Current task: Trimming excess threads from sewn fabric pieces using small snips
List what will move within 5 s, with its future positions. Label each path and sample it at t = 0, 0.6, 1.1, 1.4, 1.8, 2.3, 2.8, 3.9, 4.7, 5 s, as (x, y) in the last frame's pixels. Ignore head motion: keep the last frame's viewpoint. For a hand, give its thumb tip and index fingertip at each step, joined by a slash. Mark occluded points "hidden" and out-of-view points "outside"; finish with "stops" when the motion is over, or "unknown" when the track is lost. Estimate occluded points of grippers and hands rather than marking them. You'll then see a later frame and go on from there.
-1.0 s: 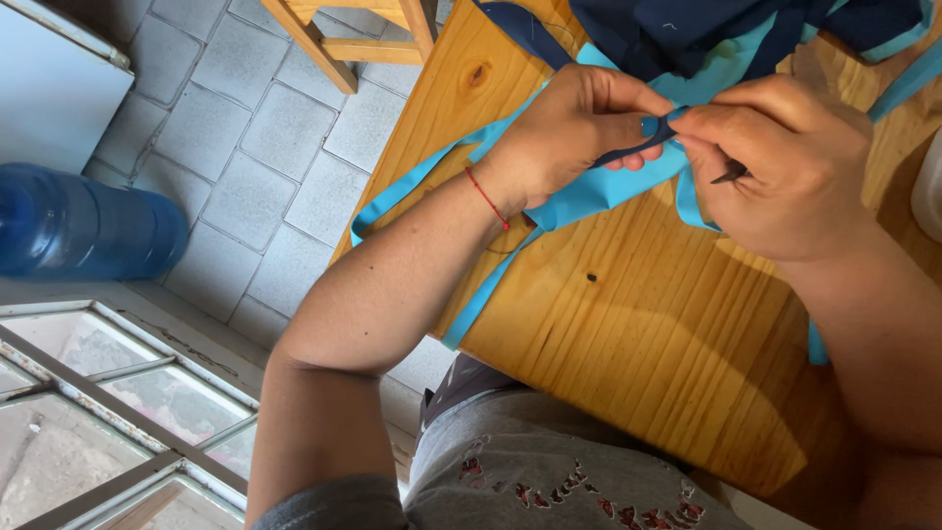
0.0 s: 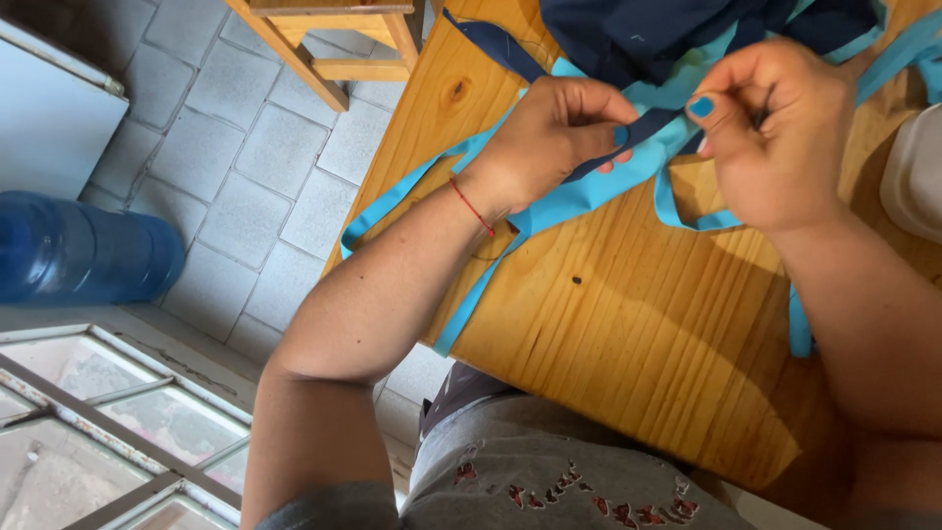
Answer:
turquoise and navy fabric piece with straps: (618, 174) (625, 144) (625, 175) (626, 195) (620, 187) (664, 195) (663, 194) (650, 195) stops
small metal thread snips: (755, 121) (737, 135) (730, 143) (736, 144) (745, 115) (767, 109) (788, 103) (754, 123) (745, 124) (739, 130)
left hand: (626, 141)/(640, 145) (661, 159)/(668, 40) (658, 133)/(659, 129) (665, 142)/(659, 136) (647, 111)/(648, 107) (647, 122)/(653, 116) (641, 119)/(643, 132) (643, 119)/(660, 101) (643, 116)/(651, 107) (638, 109)/(643, 101)
right hand: (700, 90)/(708, 101) (687, 111)/(693, 115) (705, 104)/(702, 102) (704, 110)/(698, 124) (673, 123)/(673, 101) (709, 97)/(723, 102) (701, 98)/(721, 107) (690, 92)/(683, 100) (672, 94)/(680, 104) (680, 91)/(692, 97)

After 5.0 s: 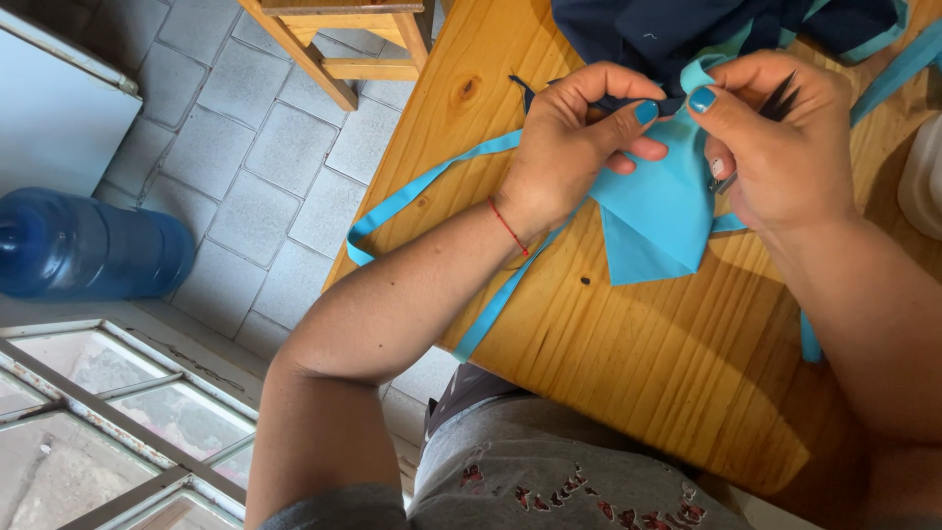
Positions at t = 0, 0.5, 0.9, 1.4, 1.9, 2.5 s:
small metal thread snips: (755, 130) (766, 122) (731, 147) (750, 142) (749, 148) (717, 174)
left hand: (652, 108)/(657, 100) (658, 110)/(661, 94) (661, 135)/(642, 123) (631, 119)/(641, 115) (647, 130)/(656, 125) (645, 116)/(655, 127)
right hand: (695, 89)/(707, 96) (696, 91)/(701, 102) (685, 108)/(682, 115) (686, 113)/(679, 103) (683, 104)/(681, 111) (692, 112)/(665, 132)

